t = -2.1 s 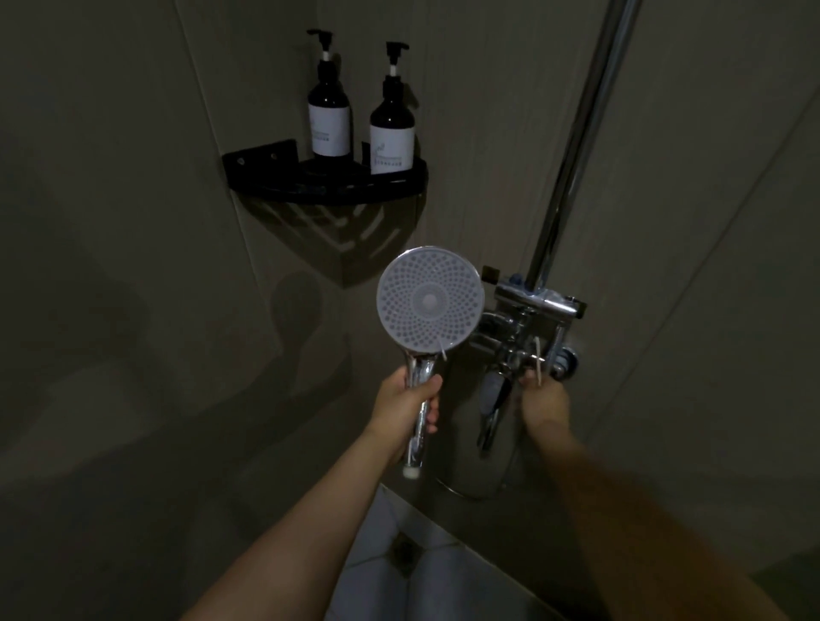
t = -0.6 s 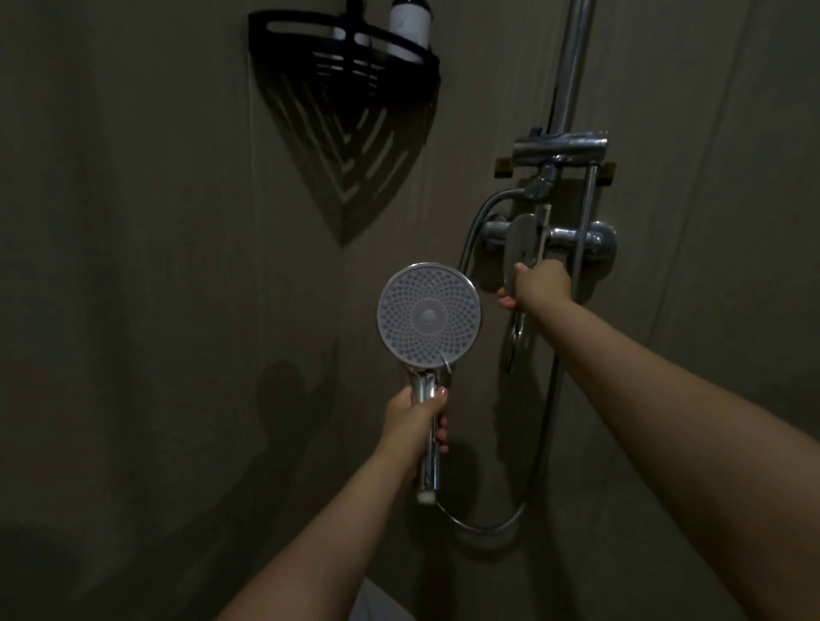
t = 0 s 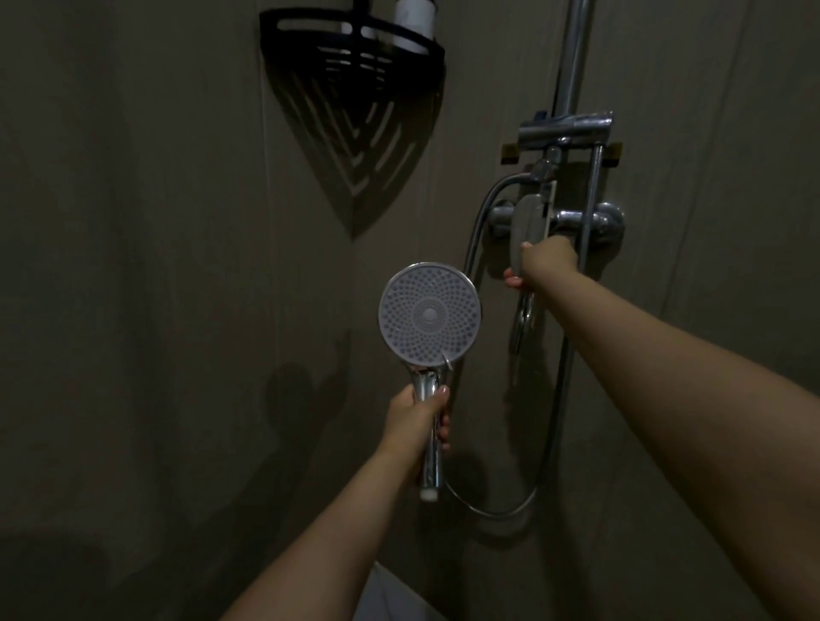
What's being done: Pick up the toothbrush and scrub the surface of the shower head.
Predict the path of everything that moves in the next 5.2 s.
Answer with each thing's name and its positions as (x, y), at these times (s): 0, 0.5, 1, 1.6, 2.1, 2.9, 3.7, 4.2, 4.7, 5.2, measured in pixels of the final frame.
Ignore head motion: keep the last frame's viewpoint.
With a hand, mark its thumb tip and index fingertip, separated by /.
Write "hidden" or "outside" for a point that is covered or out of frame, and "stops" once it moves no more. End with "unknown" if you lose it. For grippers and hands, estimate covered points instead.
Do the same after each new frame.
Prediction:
chrome handheld shower head: (429, 347) (435, 364) (448, 375) (437, 381) (432, 385) (421, 365) (377, 103) outside outside outside
white toothbrush: (547, 228) (559, 250) (540, 408) (536, 411) (532, 394) (518, 275) (452, 11) outside outside outside
left hand: (445, 389)/(445, 392) (451, 406)/(450, 410) (466, 416)/(463, 423) (455, 421)/(452, 429) (449, 424)/(447, 431) (440, 403)/(439, 408) (396, 141)/(400, 148) outside outside outside
right hand: (520, 247)/(522, 255) (542, 250)/(530, 280) (545, 414)/(536, 423) (540, 410)/(537, 422) (536, 392)/(534, 410) (514, 272)/(528, 284) (445, 17)/(447, 51) outside outside outside

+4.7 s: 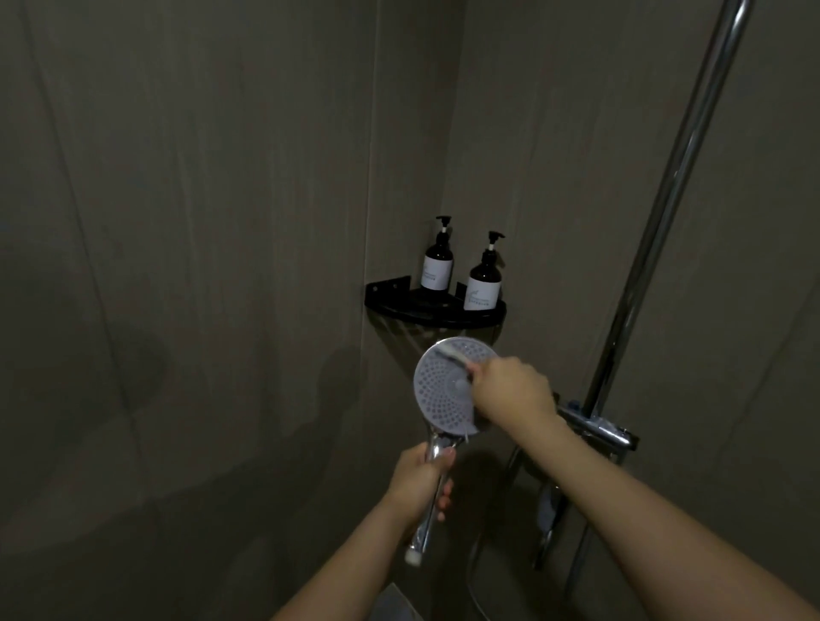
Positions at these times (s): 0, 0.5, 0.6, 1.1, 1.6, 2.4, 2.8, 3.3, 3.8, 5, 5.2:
chrome handheld shower head: (448, 415) (451, 416) (454, 415) (461, 411) (460, 415) (489, 420) (491, 421) (483, 408) (495, 401) (496, 379) (487, 376)
white toothbrush: (470, 366) (490, 372) (469, 401) (517, 393) (524, 417) (524, 367) (539, 373) (535, 428) (571, 410) (540, 461) (542, 511)
left hand: (453, 450)/(452, 463) (451, 453)/(448, 464) (455, 452)/(451, 465) (463, 448)/(457, 460) (465, 452)/(461, 468) (487, 459)/(482, 475) (489, 459)/(484, 475) (487, 449)/(482, 464) (498, 443)/(496, 457) (460, 389)/(514, 428) (474, 401)/(506, 434)
right hand: (472, 363)/(479, 387) (488, 376)/(493, 401) (486, 379)/(490, 404) (524, 390)/(522, 409) (538, 398)/(537, 422) (521, 366)/(527, 398) (536, 378)/(543, 409) (558, 407)/(553, 429) (571, 409)/(574, 432) (538, 470)/(550, 487) (541, 503)/(554, 510)

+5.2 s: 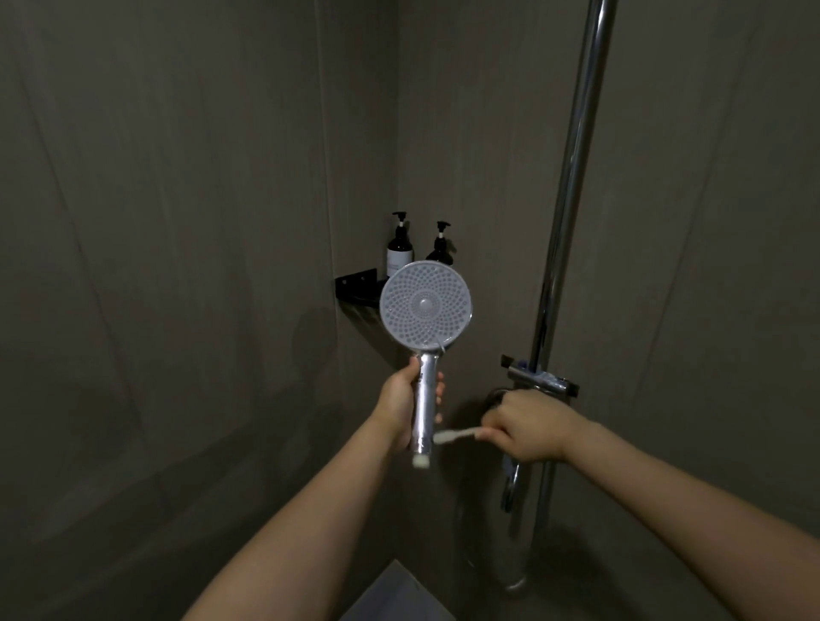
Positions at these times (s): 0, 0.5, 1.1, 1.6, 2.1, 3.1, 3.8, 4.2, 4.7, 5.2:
chrome handheld shower head: (427, 335) (438, 337) (448, 341) (457, 353) (471, 353) (403, 323) (401, 320) (407, 323) (441, 344) (432, 341)
white toothbrush: (473, 431) (457, 425) (463, 390) (499, 315) (497, 317) (454, 449) (450, 455) (478, 418) (462, 319) (495, 316)
left hand: (419, 357)/(444, 378) (427, 359)/(453, 381) (419, 351)/(460, 382) (458, 392)/(457, 397) (470, 393)/(466, 394) (425, 357)/(425, 367) (422, 354)/(423, 362) (423, 355)/(427, 369) (447, 379)/(446, 394) (438, 378)/(435, 391)
right hand: (469, 424)/(484, 432) (453, 427)/(468, 431) (466, 382)/(477, 403) (495, 318)/(504, 346) (496, 317)/(505, 336) (451, 443)/(472, 452) (452, 456)/(471, 451) (473, 407)/(486, 411) (458, 313)/(480, 350) (497, 316)/(506, 347)

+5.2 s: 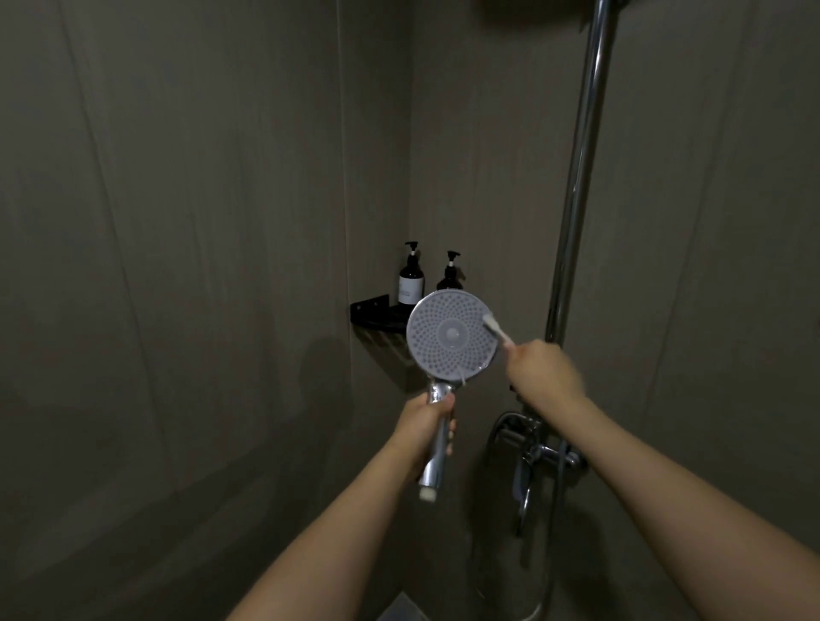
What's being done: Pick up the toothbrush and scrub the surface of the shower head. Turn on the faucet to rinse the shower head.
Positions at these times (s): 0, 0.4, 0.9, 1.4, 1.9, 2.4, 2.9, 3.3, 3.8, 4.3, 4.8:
chrome handheld shower head: (447, 364) (422, 363) (371, 358) (341, 322) (344, 302) (343, 302) (344, 307) (342, 315) (380, 372) (438, 453) (444, 529)
white toothbrush: (507, 341) (482, 367) (447, 333) (413, 300) (394, 294) (404, 309) (400, 310) (401, 318) (401, 318) (401, 318) hidden
left hand: (453, 399)/(451, 411) (431, 397)/(429, 406) (380, 388)/(376, 396) (349, 348)/(345, 356) (354, 322)/(355, 328) (353, 321)/(354, 326) (353, 326)/(354, 332) (351, 335)/(353, 341) (390, 398)/(387, 406) (446, 482)/(447, 489) (452, 557)/(453, 564)
right hand: (508, 341)/(516, 370) (481, 363)/(495, 379) (454, 334)/(462, 359) (418, 312)/(421, 308) (399, 300)/(400, 297) (409, 313)/(410, 307) (401, 309)/(401, 311) (396, 289)/(394, 298) (427, 346)/(422, 342) (525, 449)/(529, 467) (517, 481)/(512, 486)

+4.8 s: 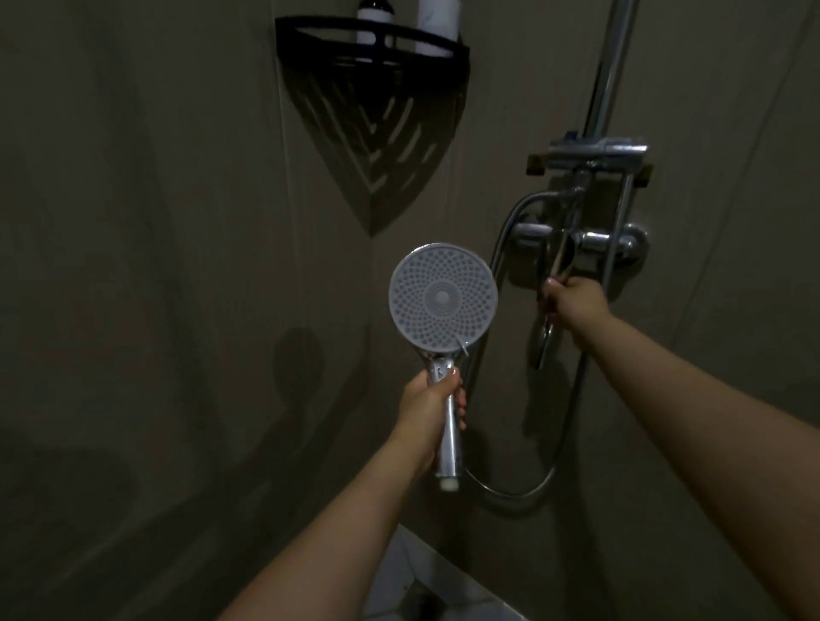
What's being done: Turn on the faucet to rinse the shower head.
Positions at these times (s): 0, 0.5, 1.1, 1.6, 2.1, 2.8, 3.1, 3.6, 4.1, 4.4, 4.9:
chrome handheld shower head: (443, 333) (456, 374) (470, 403) (498, 426) (518, 428) (523, 428) (522, 405) (541, 414) (525, 418) (532, 434) (522, 411)
left hand: (457, 374)/(461, 380) (469, 406)/(471, 418) (483, 433)/(487, 445) (509, 454)/(512, 461) (527, 459)/(532, 472) (505, 404)/(493, 396) (493, 403)/(482, 395) (513, 426)/(501, 415) (501, 409)/(491, 403) (505, 407)/(501, 399) (521, 436)/(521, 435)
right hand: (545, 282)/(537, 291) (541, 275)/(537, 281) (542, 272)/(538, 278) (552, 271)/(540, 278) (562, 367)/(568, 374) (531, 397)/(535, 378) (525, 422)/(528, 429) (549, 414)/(565, 425) (532, 426)/(531, 433) (524, 429)/(554, 388) (555, 385)/(555, 382)

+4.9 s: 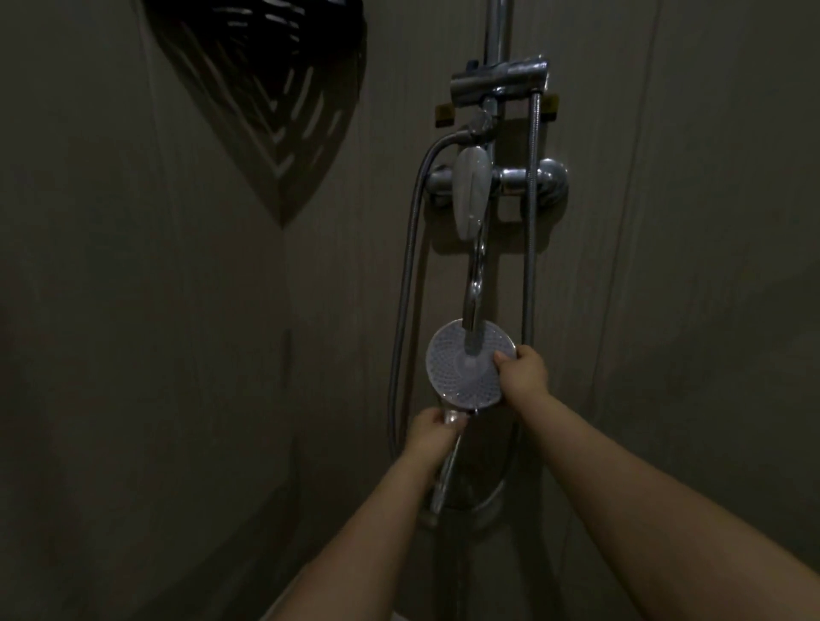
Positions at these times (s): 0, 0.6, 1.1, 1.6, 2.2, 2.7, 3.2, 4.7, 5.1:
chrome handheld shower head: (464, 389) (462, 382) (429, 373) (449, 374) (440, 380) (453, 394) (442, 392) (363, 357) (361, 341)
left hand: (465, 417)/(465, 418) (420, 398)/(401, 409) (415, 361)/(417, 366) (462, 386)/(449, 379) (446, 394)/(441, 381) (407, 393)/(399, 393) (431, 426)/(419, 416) (384, 383)/(372, 381) (379, 365)/(367, 357)
right hand: (497, 352)/(496, 352) (507, 350)/(511, 358) (474, 381)/(469, 378) (488, 378)/(492, 384) (473, 389)/(477, 362) (479, 361)/(486, 346) (449, 356)/(453, 338) (468, 297)/(467, 241) (482, 343)/(475, 347)

